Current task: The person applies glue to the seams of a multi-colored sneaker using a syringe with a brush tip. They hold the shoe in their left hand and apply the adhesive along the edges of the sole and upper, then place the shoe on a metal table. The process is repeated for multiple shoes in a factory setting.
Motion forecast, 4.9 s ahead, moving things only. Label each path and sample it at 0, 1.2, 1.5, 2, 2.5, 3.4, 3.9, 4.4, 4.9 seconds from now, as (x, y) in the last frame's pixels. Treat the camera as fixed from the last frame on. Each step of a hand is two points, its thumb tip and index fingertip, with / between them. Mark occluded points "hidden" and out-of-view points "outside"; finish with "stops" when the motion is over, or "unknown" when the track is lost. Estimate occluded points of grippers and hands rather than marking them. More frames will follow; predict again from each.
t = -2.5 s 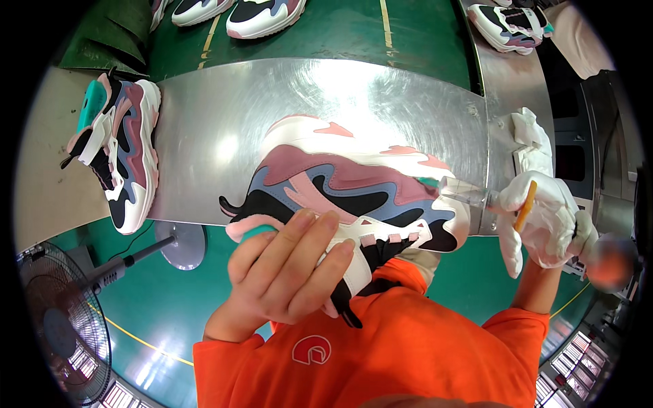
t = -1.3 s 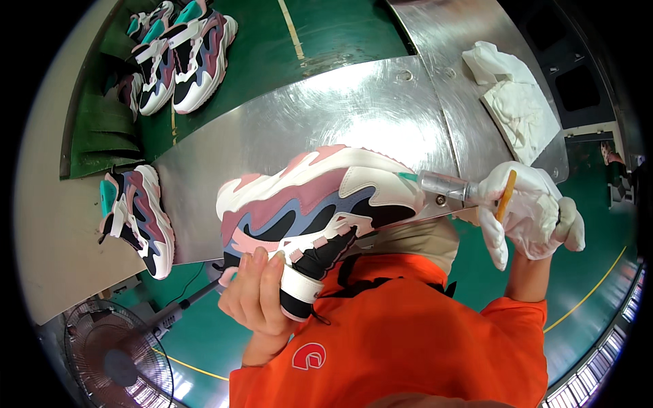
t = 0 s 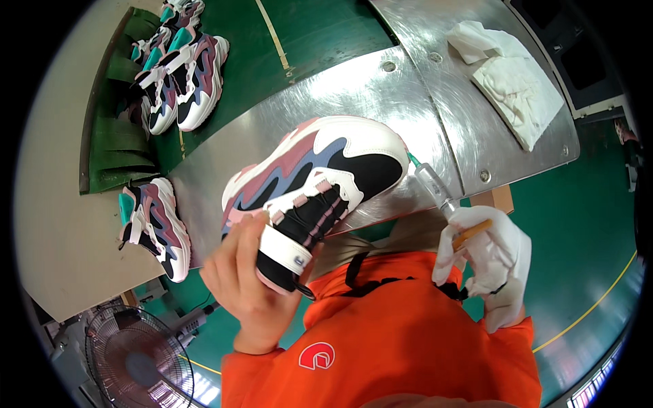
multi-colored sneaker: (309, 192) (321, 145) (315, 148) (299, 159) (263, 214) (298, 185) (302, 182) (298, 175) (272, 159)
glue syringe with green tip: (449, 206) (412, 202) (411, 202) (450, 181) (393, 9) (524, 98) (486, 62) (452, 47) (361, 43)
left hand: (310, 245)/(259, 215) (287, 195)/(251, 143) (265, 213)/(249, 121) (392, 145)/(383, 132) (328, 184)/(320, 124) (250, 101)/(266, 30) (268, 94)/(279, 21) (256, 93)/(268, 26) (194, 94)/(218, 42)
right hand: (468, 340)/(451, 216) (403, 286)/(403, 223) (402, 285)/(402, 218) (420, 264)/(443, 186) (304, 49)/outside unknown

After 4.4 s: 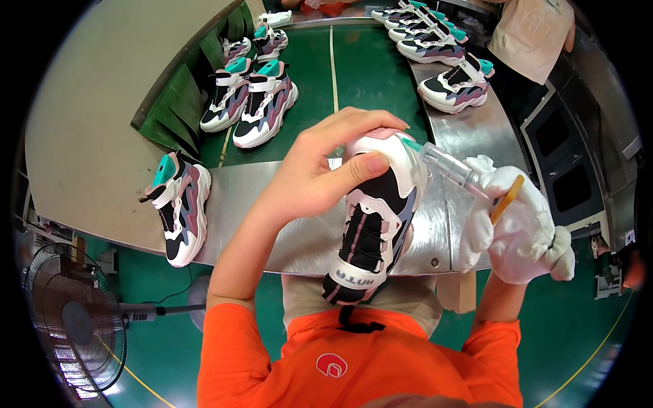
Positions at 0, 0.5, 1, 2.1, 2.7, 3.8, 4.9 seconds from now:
multi-colored sneaker: (374, 214) (359, 200) (337, 201) (333, 213) (333, 215) (302, 216) (304, 230)
glue syringe with green tip: (471, 181) (434, 163) (396, 172) (423, 231) (429, 236) (437, 236) (432, 227)
left hand: (387, 163)/(393, 127) (344, 138)/(351, 110) (288, 133)/(300, 118) (279, 139)/(293, 126) (278, 138)/(292, 126) (257, 159)/(262, 165) (263, 251)/(270, 248)
right hand: (566, 249)/(468, 176) (519, 226)/(438, 174) (472, 212)/(409, 191) (493, 277)/(448, 259) (504, 276)/(441, 238) (472, 259)/(429, 242) (469, 293)/(427, 235)

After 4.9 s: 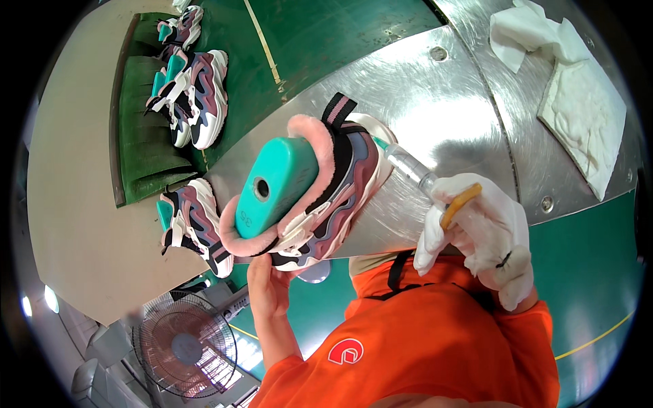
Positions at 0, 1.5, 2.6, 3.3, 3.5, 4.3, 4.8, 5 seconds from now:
multi-colored sneaker: (306, 192) (375, 194) (290, 188) (219, 64) (238, 34) (236, 68) stops
glue syringe with green tip: (428, 182) (416, 230) (547, 172) (565, 150) (567, 148) (553, 134) (534, 155) (547, 131)
multi-colored sneaker: outside outside outside outside outside outside (362, 14) (343, 16)
left hand: (260, 249)/(276, 232) (376, 308)/(391, 277) (244, 228)/(219, 172) (197, 51)/(196, 54) (227, 19)/(206, 35) (401, 11)/(336, 10) outside outside
right hand: (492, 319)/(428, 192) (460, 332)/(427, 199) (490, 255)/(543, 159) (500, 176)/(567, 131) (491, 190)/(559, 141) (493, 163)/(551, 122) (488, 171)/(543, 127) (482, 168)/(534, 125)

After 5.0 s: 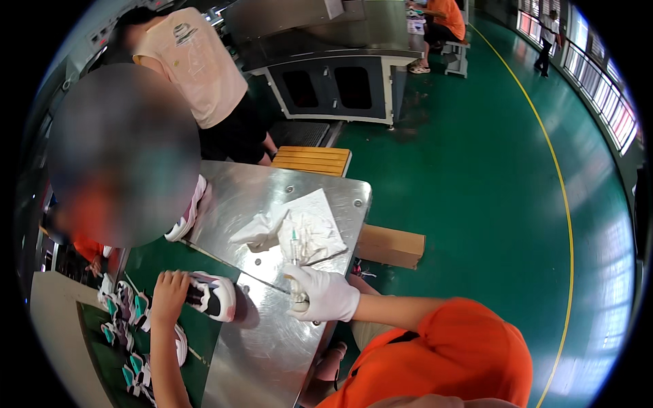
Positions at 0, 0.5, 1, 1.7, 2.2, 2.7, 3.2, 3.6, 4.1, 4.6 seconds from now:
glue syringe with green tip: (297, 265) (293, 271) (249, 339) (243, 352) (244, 347) (247, 336) (252, 324) (260, 310) (279, 300) (299, 290)
multi-colored sneaker: (204, 296) (250, 362) (277, 371) (274, 377) (278, 371) (278, 369) (279, 369) (281, 369) (284, 370) (288, 371)
left hand: (181, 290)/(184, 276) (244, 396)/(224, 374) (281, 402)/(275, 394) (276, 397)/(272, 391) (278, 398)/(272, 394) (275, 401)/(268, 391) (275, 400)/(268, 392) (274, 400)/(269, 392) (276, 398)/(266, 394) (301, 395)/(277, 397)
right hand: (294, 309)/(289, 271) (302, 301)/(290, 259) (260, 299)/(254, 329) (216, 310)/(233, 331) (215, 313)/(240, 326) (217, 298)/(244, 315) (225, 279)/(251, 306) (250, 262)/(266, 298) (293, 239)/(287, 295) (332, 261)/(297, 273)

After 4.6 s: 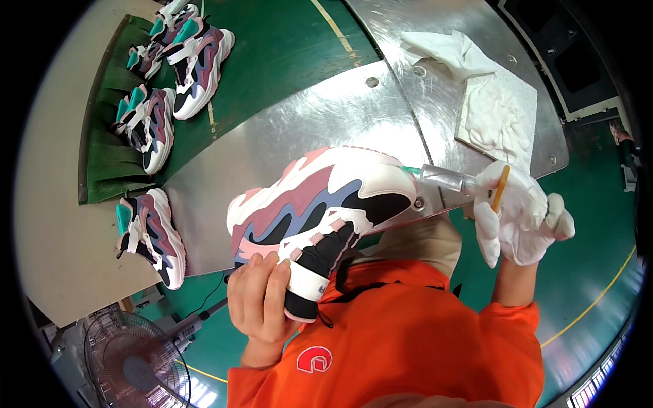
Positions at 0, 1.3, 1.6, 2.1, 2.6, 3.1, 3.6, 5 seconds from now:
glue syringe with green tip: (467, 184) (518, 145) (471, 184) (439, 180) (467, 199) (477, 228) (467, 243) (423, 216)
multi-colored sneaker: (316, 219) (312, 221) (313, 219) (316, 221) (319, 221) (326, 224) (326, 221) (332, 171)
left hand: (307, 272)/(281, 264) (291, 276)/(282, 259) (290, 275)/(281, 258) (290, 274)/(282, 258) (310, 292)/(283, 262) (306, 280)/(291, 270) (309, 278)/(289, 259) (263, 225)/(290, 124)
right hand: (550, 229)/(482, 159) (508, 197)/(513, 145) (586, 262)/(489, 189) (584, 247)/(464, 187) (576, 267)/(464, 196) (552, 311)/(476, 227) (489, 354)/(462, 238) (411, 307)/(410, 237)

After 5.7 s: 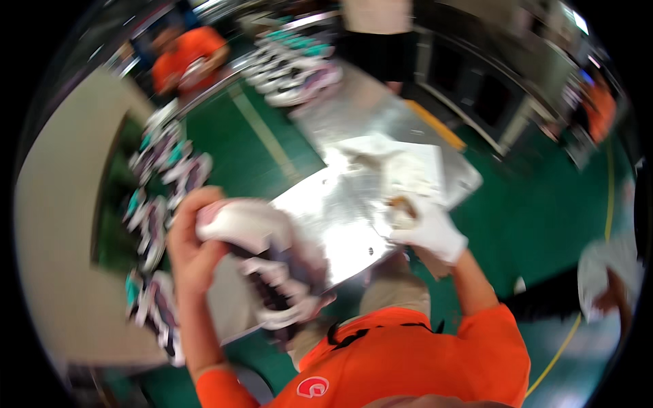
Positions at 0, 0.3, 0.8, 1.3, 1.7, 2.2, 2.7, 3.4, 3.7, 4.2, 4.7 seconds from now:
glue syringe with green tip: (400, 204) (347, 215) (341, 209) (301, 221) (309, 237) (334, 248) (352, 252) (366, 244) (366, 244) (359, 241) (352, 246)
multi-colored sneaker: (267, 260) (276, 281) (276, 271) (262, 261) (262, 267) (270, 274) (274, 273) (270, 277) (267, 274) (260, 267) (266, 285)
left hand: (231, 239)/(224, 197) (242, 256)/(237, 214) (249, 248)/(245, 203) (205, 234)/(205, 203) (194, 235)/(196, 211) (195, 237)/(197, 217) (197, 237)/(203, 217) (196, 231)/(214, 228) (203, 238)/(217, 239) (225, 271)/(210, 261) (230, 313)/(233, 309)
right hand: (390, 235)/(394, 202) (478, 250)/(368, 213) (425, 244)/(378, 189) (358, 236)/(323, 226) (353, 243)/(324, 242) (378, 244)/(351, 245) (393, 250)/(365, 249) (405, 251)/(379, 246) (417, 261)/(371, 247) (426, 264)/(360, 246) (415, 284)/(358, 256)

